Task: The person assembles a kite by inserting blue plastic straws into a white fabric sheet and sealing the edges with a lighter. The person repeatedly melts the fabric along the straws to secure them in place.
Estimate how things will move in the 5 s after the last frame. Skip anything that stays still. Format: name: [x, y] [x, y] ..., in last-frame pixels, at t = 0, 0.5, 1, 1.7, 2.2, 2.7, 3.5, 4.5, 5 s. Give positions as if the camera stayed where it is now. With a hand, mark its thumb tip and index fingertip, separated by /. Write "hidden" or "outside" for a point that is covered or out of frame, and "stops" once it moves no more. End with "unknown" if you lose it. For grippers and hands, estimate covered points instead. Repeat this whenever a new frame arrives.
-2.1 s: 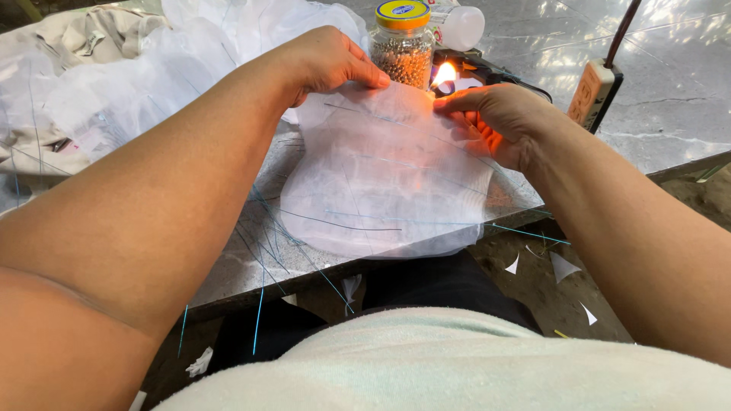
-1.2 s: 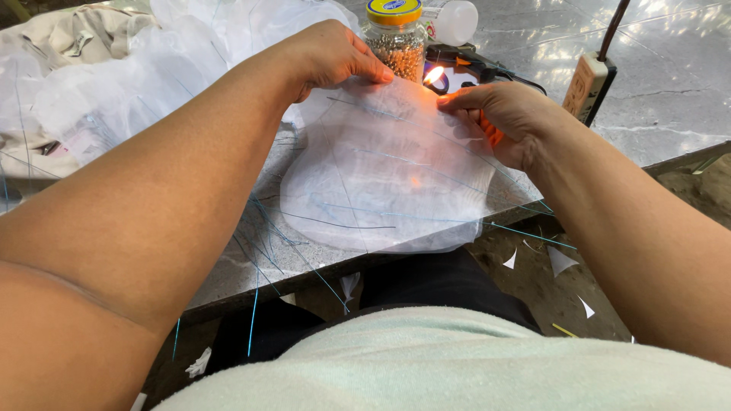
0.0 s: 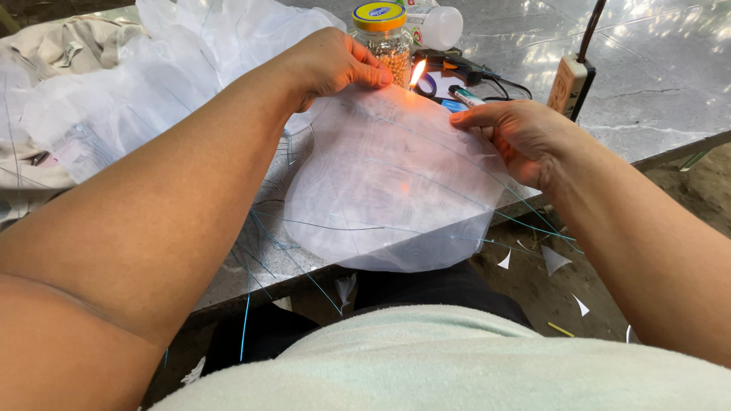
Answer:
sheer white fabric petal with blue ribs: [395, 177] [404, 179] [397, 200] [399, 193] [397, 189] [400, 192] [407, 194] [422, 201] [421, 189]
left hand: [386, 82]/[384, 80] [393, 78]/[391, 73] [399, 99]/[393, 97] [377, 91]/[372, 99] [373, 87]/[375, 88] [378, 90]/[379, 88] [383, 93]/[383, 94] [410, 100]/[410, 102] [408, 71]/[409, 73]
right hand: [456, 117]/[457, 124] [472, 122]/[473, 127] [423, 112]/[421, 123] [433, 105]/[434, 113] [429, 106]/[432, 111] [435, 109]/[442, 115] [450, 114]/[457, 117] [474, 88]/[460, 115] [448, 75]/[447, 106]

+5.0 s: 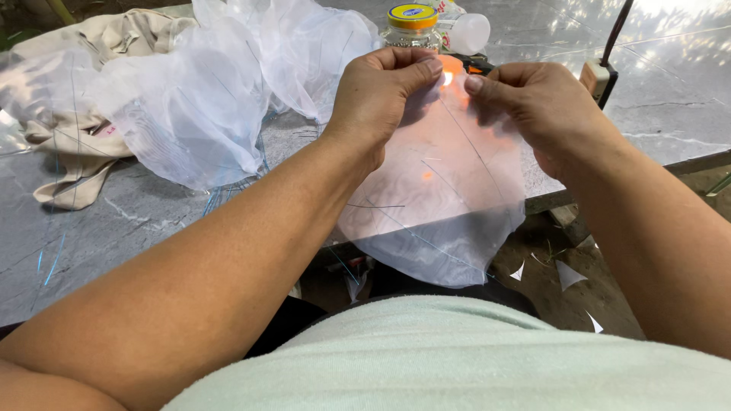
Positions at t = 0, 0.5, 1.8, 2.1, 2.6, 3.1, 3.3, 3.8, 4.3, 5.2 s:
sheer white fabric petal with blue ribs: [440, 180] [482, 169] [427, 194] [429, 194] [432, 190] [433, 189] [433, 190] [432, 191] [437, 174] [438, 180]
left hand: [436, 62]/[437, 65] [491, 64]/[490, 66] [403, 90]/[403, 97] [405, 84]/[410, 88] [407, 79]/[408, 85] [408, 76]/[407, 82] [408, 77]/[407, 82] [407, 73]/[409, 80] [436, 50]/[441, 53] [432, 99]/[430, 109]
right hand: [476, 68]/[471, 101] [527, 116]/[520, 124] [441, 105]/[445, 111] [446, 101]/[447, 107] [448, 93]/[452, 98] [448, 93]/[454, 97] [449, 93]/[453, 96] [455, 92]/[454, 98] [465, 62]/[463, 73] [467, 100]/[471, 106]

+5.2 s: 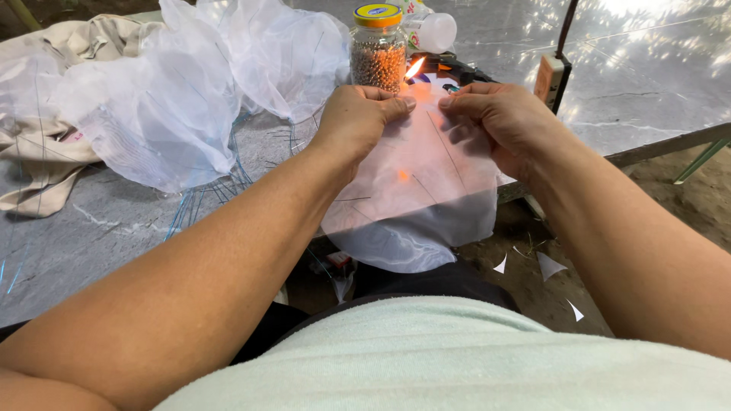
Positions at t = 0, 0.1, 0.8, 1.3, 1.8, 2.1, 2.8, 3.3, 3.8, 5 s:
sheer white fabric petal with blue ribs: [420, 180] [419, 182] [415, 192] [424, 190] [432, 191] [432, 187] [421, 192] [426, 194] [443, 178] [434, 186]
left hand: [412, 100]/[410, 111] [405, 103]/[403, 114] [387, 101]/[387, 114] [403, 99]/[400, 115] [414, 93]/[412, 109] [415, 92]/[415, 105] [385, 97]/[383, 110] [399, 99]/[400, 111] [436, 76]/[437, 94] [401, 117]/[396, 125]
right hand: [446, 102]/[449, 107] [439, 105]/[445, 109] [424, 100]/[431, 101] [443, 99]/[450, 101] [455, 97]/[460, 100] [456, 94]/[458, 98] [428, 100]/[432, 104] [440, 97]/[441, 102] [466, 55]/[461, 77] [431, 86]/[423, 90]

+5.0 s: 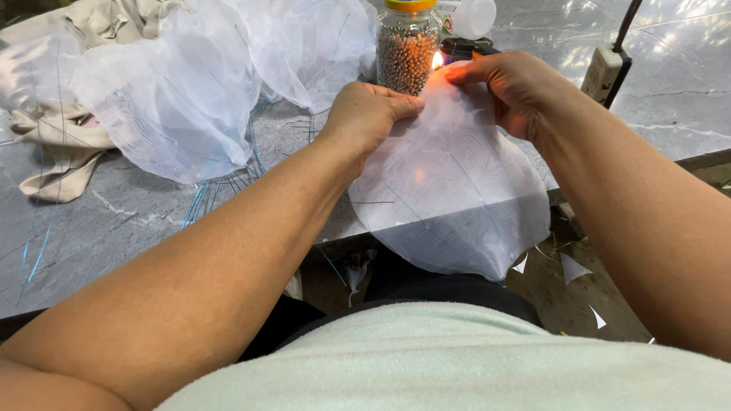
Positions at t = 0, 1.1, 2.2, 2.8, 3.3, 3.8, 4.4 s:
sheer white fabric petal with blue ribs: [453, 177] [459, 168] [469, 162] [470, 161] [467, 163] [463, 176] [490, 177]
left hand: [421, 103]/[416, 112] [422, 92]/[419, 103] [415, 87]/[414, 98] [414, 85]/[413, 96] [407, 90]/[408, 101] [401, 103]/[400, 114] [458, 85]/[455, 93]
right hand: [455, 72]/[446, 75] [466, 57]/[461, 59] [482, 49]/[483, 51] [487, 46]/[487, 48] [479, 52]/[479, 55] [486, 69]/[480, 75] [489, 46]/[478, 63]

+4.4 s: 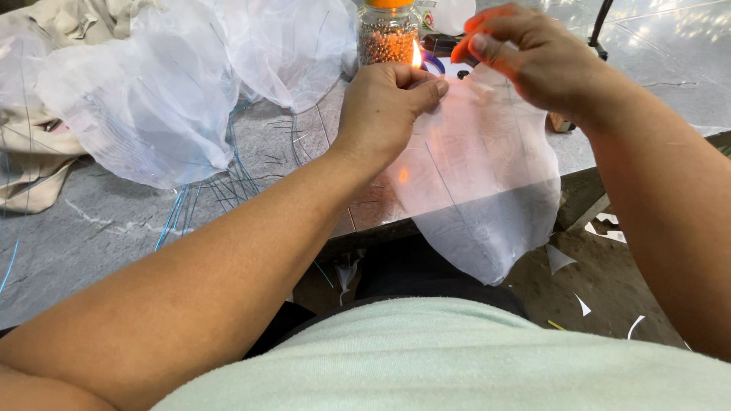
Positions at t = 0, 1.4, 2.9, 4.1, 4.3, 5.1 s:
sheer white fabric petal with blue ribs: [477, 174] [461, 173] [482, 169] [486, 185] [488, 184] [493, 172]
left hand: [444, 83]/[441, 92] [386, 100]/[388, 108] [416, 89]/[400, 79] [441, 107]/[402, 75] [441, 106]/[405, 76] [414, 115]/[380, 86]
right hand: [473, 44]/[463, 61] [449, 70]/[442, 72] [479, 66]/[475, 70] [463, 76]/[458, 92] [459, 101]/[458, 103] [461, 80]/[458, 88]

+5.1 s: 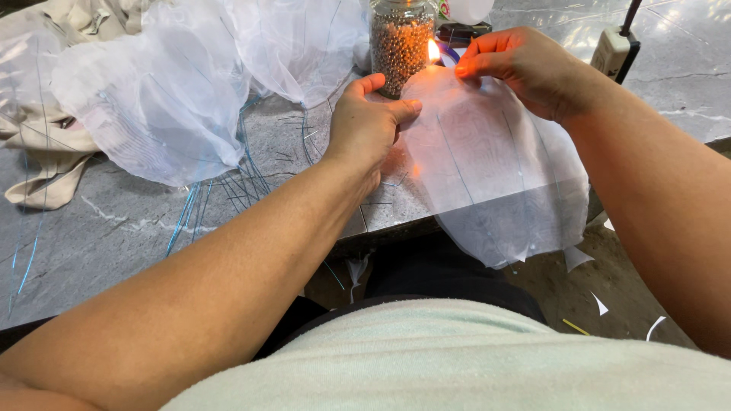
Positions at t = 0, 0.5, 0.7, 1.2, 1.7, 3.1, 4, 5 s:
sheer white fabric petal with blue ribs: [499, 166] [501, 164] [502, 163] [509, 160] [511, 163] [501, 171] [506, 160] [518, 156]
left hand: [418, 108]/[383, 78] [420, 103]/[384, 78] [422, 100]/[387, 75] [432, 93]/[395, 70] [429, 81]/[392, 53] [432, 111]/[410, 107] [428, 100]/[422, 112] [443, 92]/[444, 97]
right hand: [466, 71]/[464, 79] [469, 67]/[468, 78] [471, 67]/[470, 76] [481, 63]/[478, 71] [487, 64]/[480, 71] [457, 81]/[451, 87] [464, 65]/[460, 68] [484, 47]/[479, 60]

